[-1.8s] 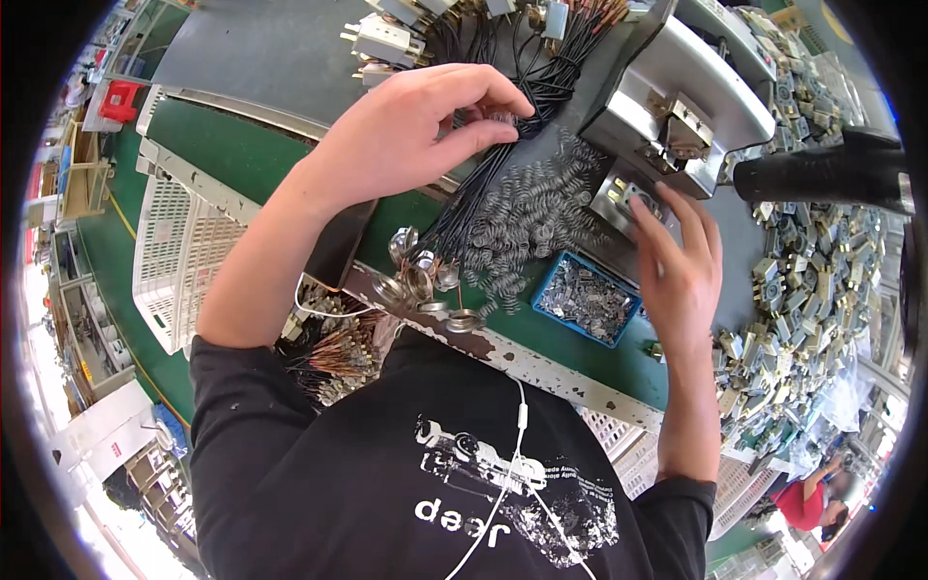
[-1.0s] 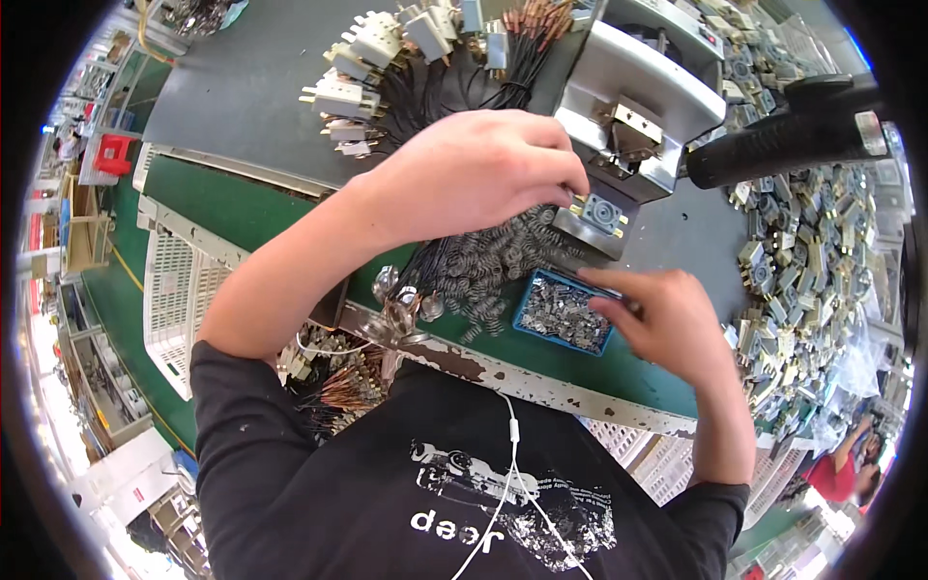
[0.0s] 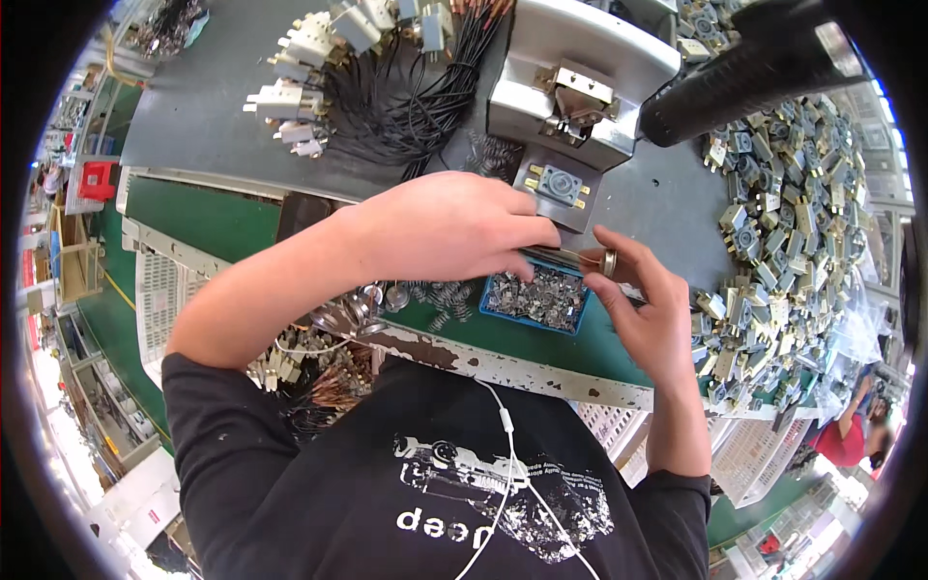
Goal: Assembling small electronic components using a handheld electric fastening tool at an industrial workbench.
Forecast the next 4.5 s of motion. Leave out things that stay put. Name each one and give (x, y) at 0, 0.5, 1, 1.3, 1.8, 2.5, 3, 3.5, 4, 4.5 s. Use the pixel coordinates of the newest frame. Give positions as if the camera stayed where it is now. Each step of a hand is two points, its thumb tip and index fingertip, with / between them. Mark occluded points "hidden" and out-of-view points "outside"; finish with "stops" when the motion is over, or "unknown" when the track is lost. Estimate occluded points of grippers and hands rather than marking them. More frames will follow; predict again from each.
black electric screwdriver: (747, 80) (747, 80) (747, 80) (747, 80) (747, 80) (747, 80) (747, 80) (783, 161) (752, 67) (729, 49)
metal disc with black-sleeved lead: (608, 264) (584, 237) (596, 221) (612, 208) (561, 233) (539, 259) (564, 184) stops
left hand: (520, 259)/(542, 237) (518, 224)/(513, 211) (521, 224)/(518, 208) (534, 242)/(540, 229) (513, 228)/(510, 211) (507, 265)/(548, 243) (542, 197)/(561, 172) (540, 191)/(564, 171) (538, 196)/(558, 177) (538, 195)/(559, 178)
right hand: (591, 280)/(597, 232) (598, 233)/(568, 207) (606, 223)/(589, 196) (627, 224)/(611, 191) (568, 241)/(550, 217) (583, 243)/(589, 189) unknown

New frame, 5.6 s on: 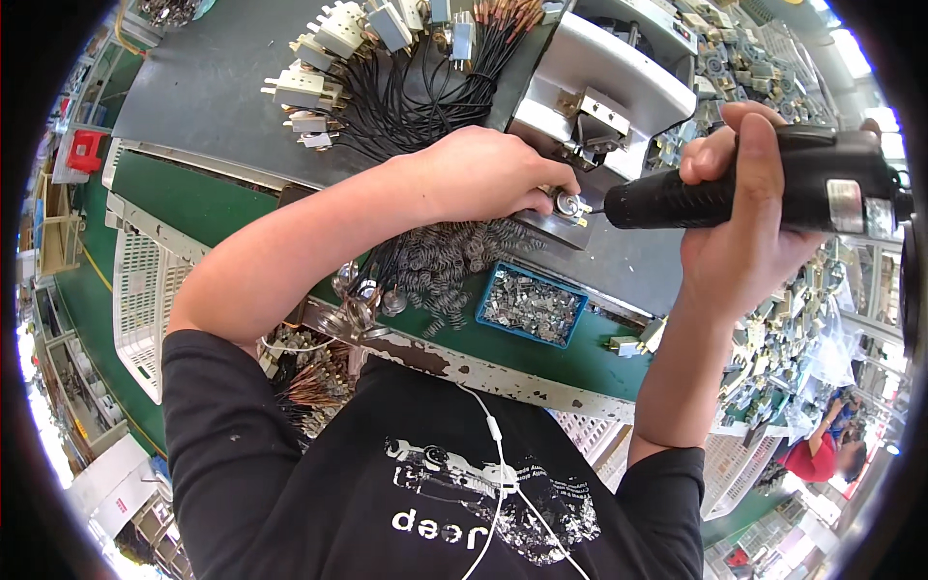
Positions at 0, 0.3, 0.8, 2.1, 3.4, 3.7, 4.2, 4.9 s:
black electric screwdriver: (761, 188) (742, 177) (735, 179) (718, 166) (764, 120) (748, 93) (770, 184) (705, 114)
left hand: (540, 213)/(559, 192) (543, 214)/(563, 195) (542, 210)/(564, 194) (537, 213)/(560, 193) (533, 306)/(548, 304) (546, 221)/(552, 215) (542, 218)/(543, 208) (538, 215)/(541, 200)
right hand: (743, 115)/(795, 84) (705, 115)/(804, 91) (703, 124)/(800, 85) (657, 113)/(714, 66) unknown

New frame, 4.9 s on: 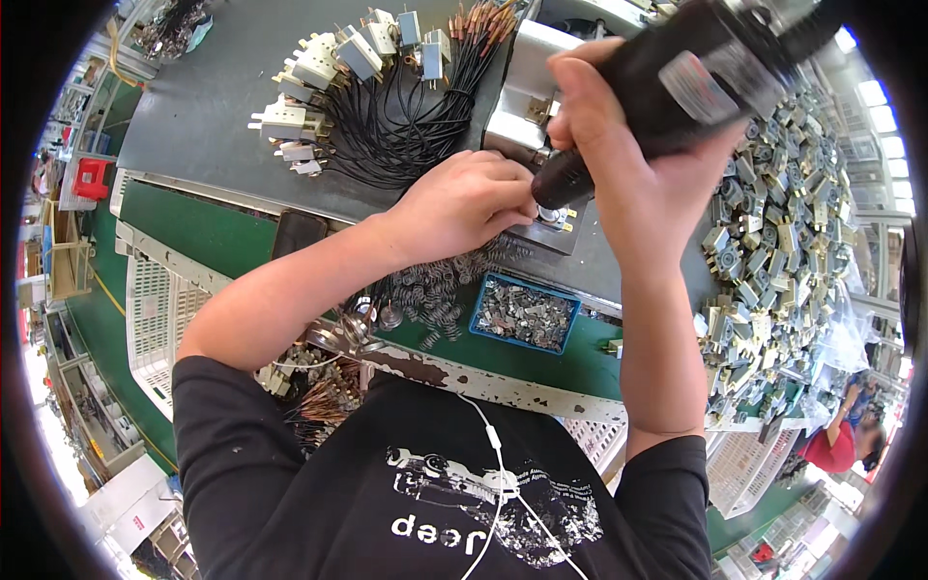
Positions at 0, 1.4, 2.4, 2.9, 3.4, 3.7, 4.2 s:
black electric screwdriver: (660, 101) (742, 138) (742, 112) stops
grey thermostat housing with brass terminals: (555, 217) (555, 240) (433, 58) (435, 56) (435, 56) (435, 56) (404, 7)
grey thermostat housing with brass terminals: hidden hidden (681, 239) (600, 251) (578, 212) (553, 212) (554, 213)
metal disc with black-sleeved lead: (551, 212) (551, 235) hidden hidden hidden hidden hidden
bundle of black leads with metal discs: (416, 145) (416, 145) (416, 145) (416, 145) (416, 145) (416, 145) (394, 117)
left hand: (524, 222)/(525, 207) (529, 247)/(547, 227) (467, 164)/(469, 152) (462, 156)/(463, 144) (393, 171)/(406, 160) (400, 241)/(361, 231) (369, 212)/(359, 230)
right hand: (565, 66)/(582, 64) (726, 93)/(772, 81) (680, 254)/(690, 218) (604, 267)/(617, 217) (588, 236)/(580, 197) (570, 232)/(570, 202) (563, 228)/(563, 203)

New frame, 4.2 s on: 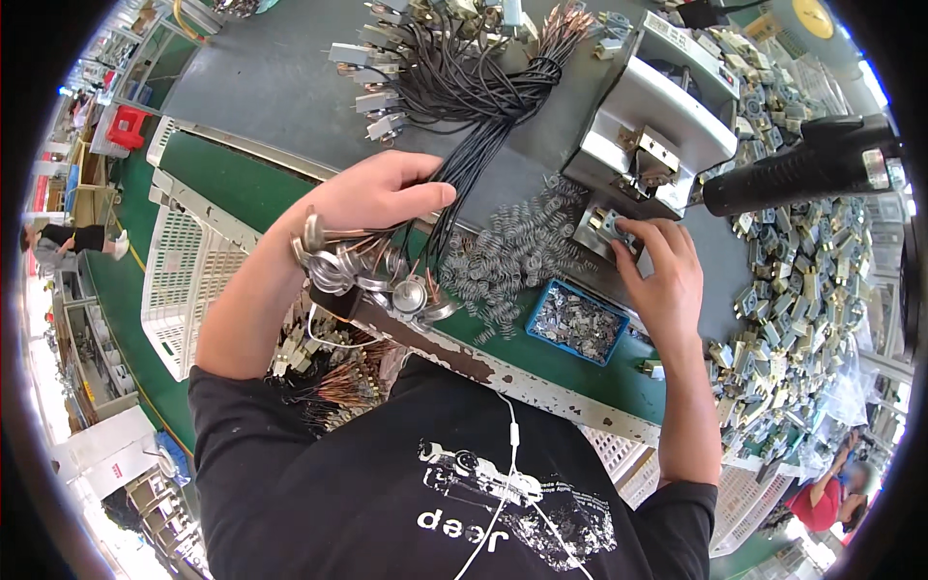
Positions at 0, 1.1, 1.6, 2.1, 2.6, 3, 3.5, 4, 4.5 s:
grey thermostat housing with brass terminals: (512, 13) (515, 30) (532, 74) stops
metal disc with black-sleeved lead: hidden (526, 348) (610, 364) hidden hidden hidden (675, 291) (628, 274) (615, 285)
bundle of black leads with metal discs: (493, 116) (488, 129) (503, 141) stops
left hand: (453, 202)/(436, 218) (432, 198)/(404, 205) (463, 248)/(433, 232) (604, 218)/(611, 202) (602, 229)/(604, 218) (605, 247)/(614, 232) (575, 253)/(585, 245) (582, 249)/(584, 239) (587, 273)/(585, 250)
right hand: (622, 247)/(627, 224) (532, 136)/(523, 152) (574, 308)/(559, 270) (602, 323)/(602, 292) (592, 325)/(593, 290) (624, 325)/(627, 296) (654, 296)/(676, 256) (645, 262)/(624, 247) (618, 293)/(604, 264)

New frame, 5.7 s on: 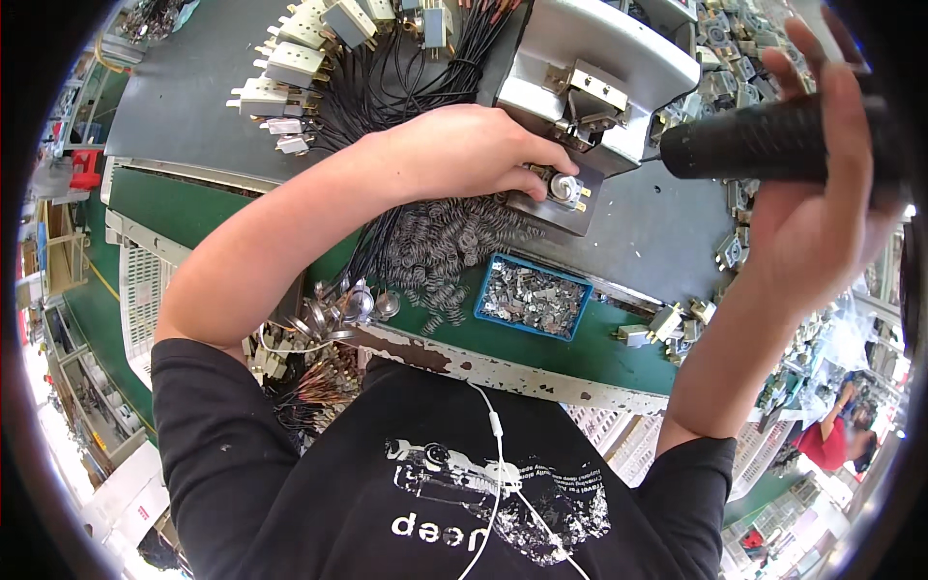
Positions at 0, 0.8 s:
black electric screwdriver: (783, 145) (744, 79)
right hand: (815, 102)/(833, 80) outside

